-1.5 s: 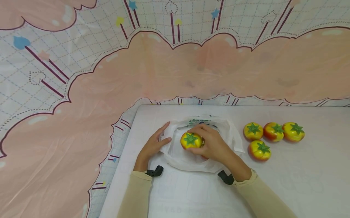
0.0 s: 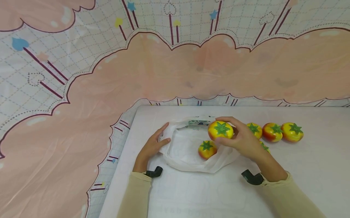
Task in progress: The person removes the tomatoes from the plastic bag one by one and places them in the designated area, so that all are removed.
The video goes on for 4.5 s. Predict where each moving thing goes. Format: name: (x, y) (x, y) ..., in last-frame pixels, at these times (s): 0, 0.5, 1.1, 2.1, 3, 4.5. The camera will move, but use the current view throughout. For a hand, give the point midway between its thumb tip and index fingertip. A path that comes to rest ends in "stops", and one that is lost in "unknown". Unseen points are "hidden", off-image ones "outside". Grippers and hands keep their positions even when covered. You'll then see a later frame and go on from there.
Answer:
yellow-red tomato: (221, 131) (236, 129) (253, 129) (276, 139) (288, 147) (283, 153)
right hand: (212, 129) (227, 125) (243, 125) (266, 134) (278, 141) (276, 149)

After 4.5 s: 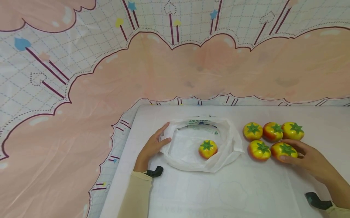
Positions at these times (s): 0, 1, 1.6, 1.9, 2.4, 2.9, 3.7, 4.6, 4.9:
right hand: (276, 148) (277, 147) (276, 146) (276, 146) (276, 144) (273, 138) (242, 136) (209, 138) (205, 140)

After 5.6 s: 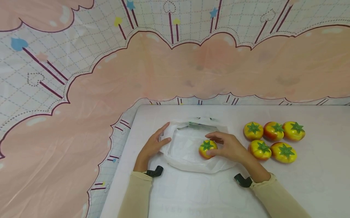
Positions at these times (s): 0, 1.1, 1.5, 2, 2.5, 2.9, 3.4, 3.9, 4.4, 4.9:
yellow-red tomato: (208, 149) (208, 149) (208, 149) (207, 150) (208, 148) (209, 144) (212, 141) (220, 139) (232, 137) (246, 133)
right hand: (202, 145) (201, 147) (201, 148) (201, 148) (202, 145) (204, 141) (207, 138) (215, 137) (228, 134) (242, 129)

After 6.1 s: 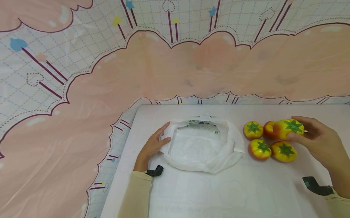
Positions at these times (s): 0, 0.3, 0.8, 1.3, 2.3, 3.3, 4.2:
yellow-red tomato: (289, 130) (297, 131) (306, 136) (313, 142) (311, 150) (306, 150) (305, 149)
right hand: (284, 125) (294, 125) (304, 129) (310, 135) (308, 143) (306, 144) (305, 143)

